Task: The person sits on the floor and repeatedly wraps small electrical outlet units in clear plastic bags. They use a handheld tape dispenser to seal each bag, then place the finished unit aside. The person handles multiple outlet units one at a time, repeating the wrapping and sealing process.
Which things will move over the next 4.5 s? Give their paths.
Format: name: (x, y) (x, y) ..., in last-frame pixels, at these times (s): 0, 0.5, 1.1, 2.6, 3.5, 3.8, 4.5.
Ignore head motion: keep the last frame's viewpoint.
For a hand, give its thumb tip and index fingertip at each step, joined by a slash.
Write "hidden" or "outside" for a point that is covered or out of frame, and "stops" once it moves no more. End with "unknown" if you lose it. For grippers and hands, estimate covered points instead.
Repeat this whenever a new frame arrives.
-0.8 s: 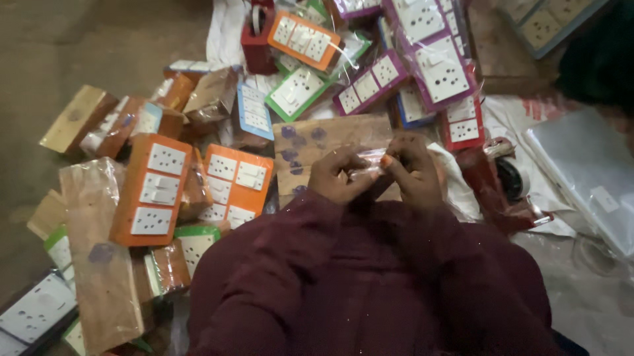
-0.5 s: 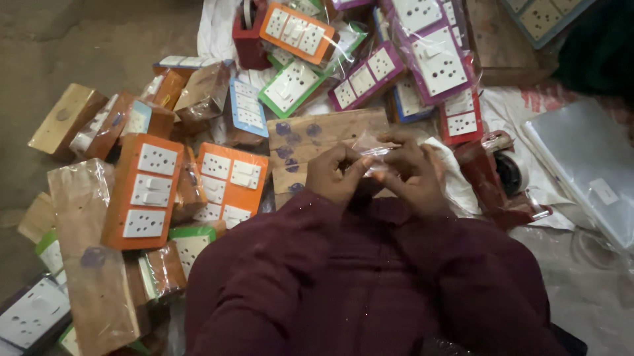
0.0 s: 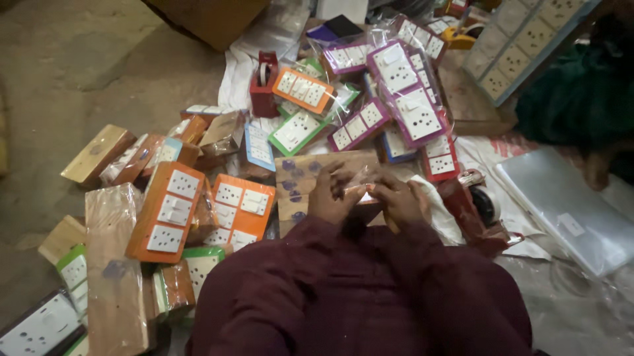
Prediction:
left hand: (358, 190)/(342, 166) (356, 199)/(356, 191) (357, 202)/(357, 195) (374, 207)/(375, 203) (354, 200)/(347, 196) (372, 207)/(325, 158) (368, 204)/(356, 185)
right hand: (373, 187)/(365, 179) (373, 213)/(370, 199) (496, 203)/(510, 205) (376, 188)/(385, 202) (384, 199)/(387, 186) (373, 206)/(384, 178) (514, 205)/(519, 202)

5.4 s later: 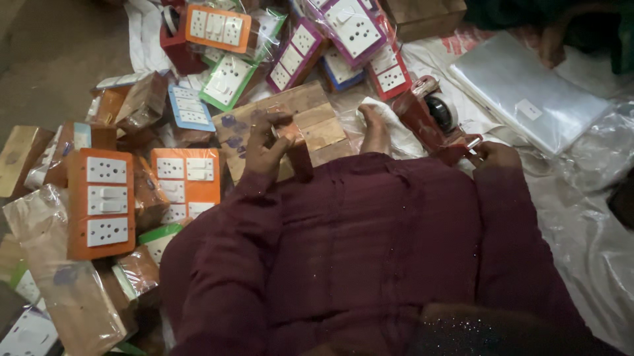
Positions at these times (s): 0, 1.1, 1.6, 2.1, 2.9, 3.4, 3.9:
left hand: (290, 139)/(286, 117) (291, 124)/(302, 111) (305, 135)/(292, 96) (304, 127)/(303, 122) (295, 127)/(299, 120) (315, 162)/(290, 120) (305, 164)/(304, 131)
right hand: (468, 155)/(477, 150) (311, 142)/(307, 130) (310, 141)/(335, 86) (314, 133)/(314, 125) (297, 140)/(288, 126) (479, 121)/(483, 118) (474, 142)/(479, 140)

